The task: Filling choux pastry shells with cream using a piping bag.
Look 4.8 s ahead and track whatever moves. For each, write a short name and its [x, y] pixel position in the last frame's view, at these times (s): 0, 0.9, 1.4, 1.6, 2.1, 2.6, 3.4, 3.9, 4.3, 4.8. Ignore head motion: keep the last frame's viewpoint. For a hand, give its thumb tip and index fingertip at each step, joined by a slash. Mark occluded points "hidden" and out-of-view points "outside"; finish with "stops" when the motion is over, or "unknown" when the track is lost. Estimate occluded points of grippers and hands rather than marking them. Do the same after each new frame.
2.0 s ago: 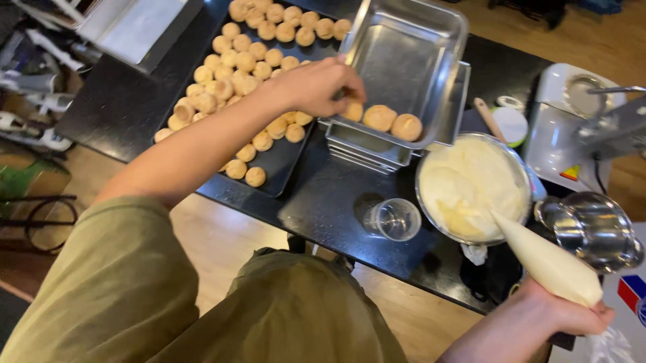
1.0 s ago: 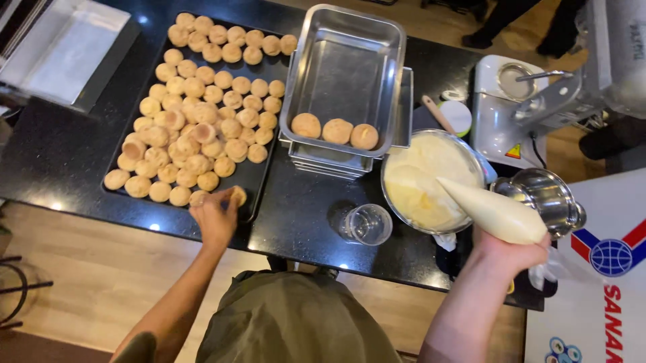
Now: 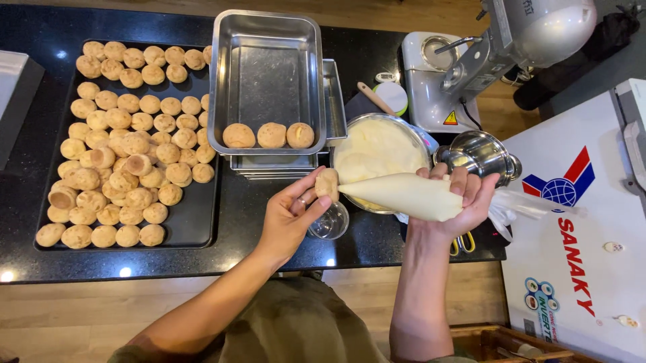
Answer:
cream-filled piping bag: [409, 195] [417, 192] [416, 195] [416, 195] [419, 195] [424, 195] [461, 217] [450, 209] [467, 201] [443, 176]
round choux pastry shell: [327, 185] [344, 179] [347, 179] [347, 179] [350, 180] [362, 176] [388, 177] [299, 110] [293, 109] [293, 109]
left hand: [327, 202]/[323, 168] [344, 193]/[340, 164] [346, 193]/[343, 163] [346, 193]/[343, 164] [348, 194]/[345, 164] [361, 183]/[359, 165] [378, 191]/[389, 162] [301, 108]/[300, 88] [153, 81]/[162, 73] [161, 227]/[148, 221]
right hand: [502, 182]/[463, 204] [505, 182]/[469, 202] [502, 184]/[468, 205] [500, 183]/[467, 205] [499, 183]/[471, 204] [495, 194]/[471, 209] [528, 239]/[507, 235] [516, 223]/[494, 234] [523, 205]/[510, 189] [494, 181]/[481, 154]

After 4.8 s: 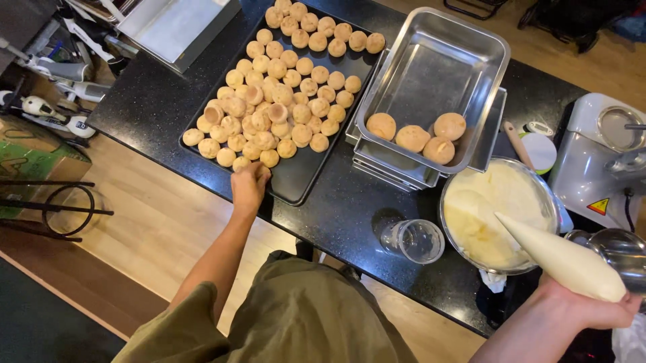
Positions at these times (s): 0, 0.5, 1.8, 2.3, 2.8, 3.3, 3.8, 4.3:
cream-filled piping bag: [567, 262] [533, 249] [542, 264] [540, 266] [538, 265] [542, 271] [554, 281] [558, 285]
round choux pastry shell: [258, 170] [313, 194] [474, 220] [475, 222] [475, 224] [480, 227] [499, 240] [504, 240]
left hand: [269, 176]/[262, 166] [306, 190]/[305, 179] [454, 230]/[461, 197] [456, 232]/[463, 198] [459, 232]/[465, 201] [461, 233]/[467, 203] [469, 225]/[483, 216] [493, 240]/[494, 223]
right hand: [640, 302]/[636, 263] [604, 272]/[594, 249] outside/[623, 315] outside/[618, 314] outside/[615, 314] outside/[621, 320] outside/[622, 329] outside/[622, 330]

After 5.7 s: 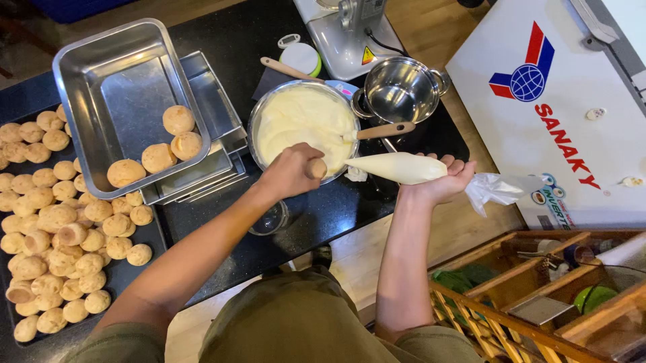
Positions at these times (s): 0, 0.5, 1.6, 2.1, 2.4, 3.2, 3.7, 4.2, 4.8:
cream-filled piping bag: [402, 167] [405, 169] [377, 144] [286, 124] [305, 96] [365, 158] [390, 177] [359, 157] [314, 159]
round choux pastry shell: [316, 168] [304, 162] hidden [144, 135] stops
round choux pastry shell: [139, 255] [139, 255] [139, 255] [139, 255] [139, 255] [140, 253] [141, 251] [135, 228] [229, 178]
left hand: [319, 178]/[318, 154] [304, 177]/[308, 159] [171, 84]/[162, 72] [287, 41]/[328, 71] [313, 49]/[340, 75] [140, 253]/[145, 253] [146, 253]/[130, 249] [125, 231]/[120, 230] [213, 191]/[217, 160]
right hand: [477, 161]/[451, 176] [481, 164]/[455, 176] [451, 106]/[429, 92] [293, 101]/[288, 102] [279, 116]/[274, 88] [425, 137]/[404, 123] [453, 174]/[416, 177] [405, 140]/[389, 141] [375, 122]/[347, 140]

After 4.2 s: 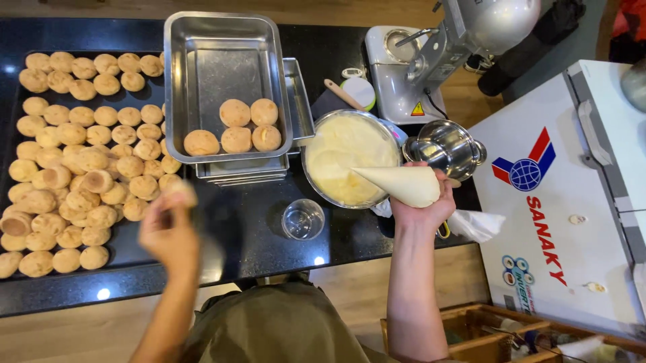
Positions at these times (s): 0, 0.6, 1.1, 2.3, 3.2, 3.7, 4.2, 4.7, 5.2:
cream-filled piping bag: [406, 185] [381, 176] [385, 181] [381, 185] [391, 183] [419, 198] [433, 212] [423, 206] [416, 190]
round choux pastry shell: [180, 195] [309, 173] [318, 176] [318, 180] [326, 177] [349, 172] [352, 193] [208, 95] [191, 118]
left hand: [172, 196]/[164, 193] [296, 180]/[301, 154] [321, 192]/[316, 160] [319, 194]/[316, 166] [324, 187]/[324, 165] [350, 179]/[353, 164] [344, 205]/[351, 193] [223, 110]/[213, 78] [149, 98]/[141, 91]
right hand: [450, 180]/[441, 178] [443, 159]/[422, 168] [449, 156]/[428, 183] [442, 157]/[424, 184] [449, 159]/[433, 185] [483, 190]/[460, 208] [500, 217]/[476, 233] [484, 206]/[463, 220] [471, 184]/[453, 198]

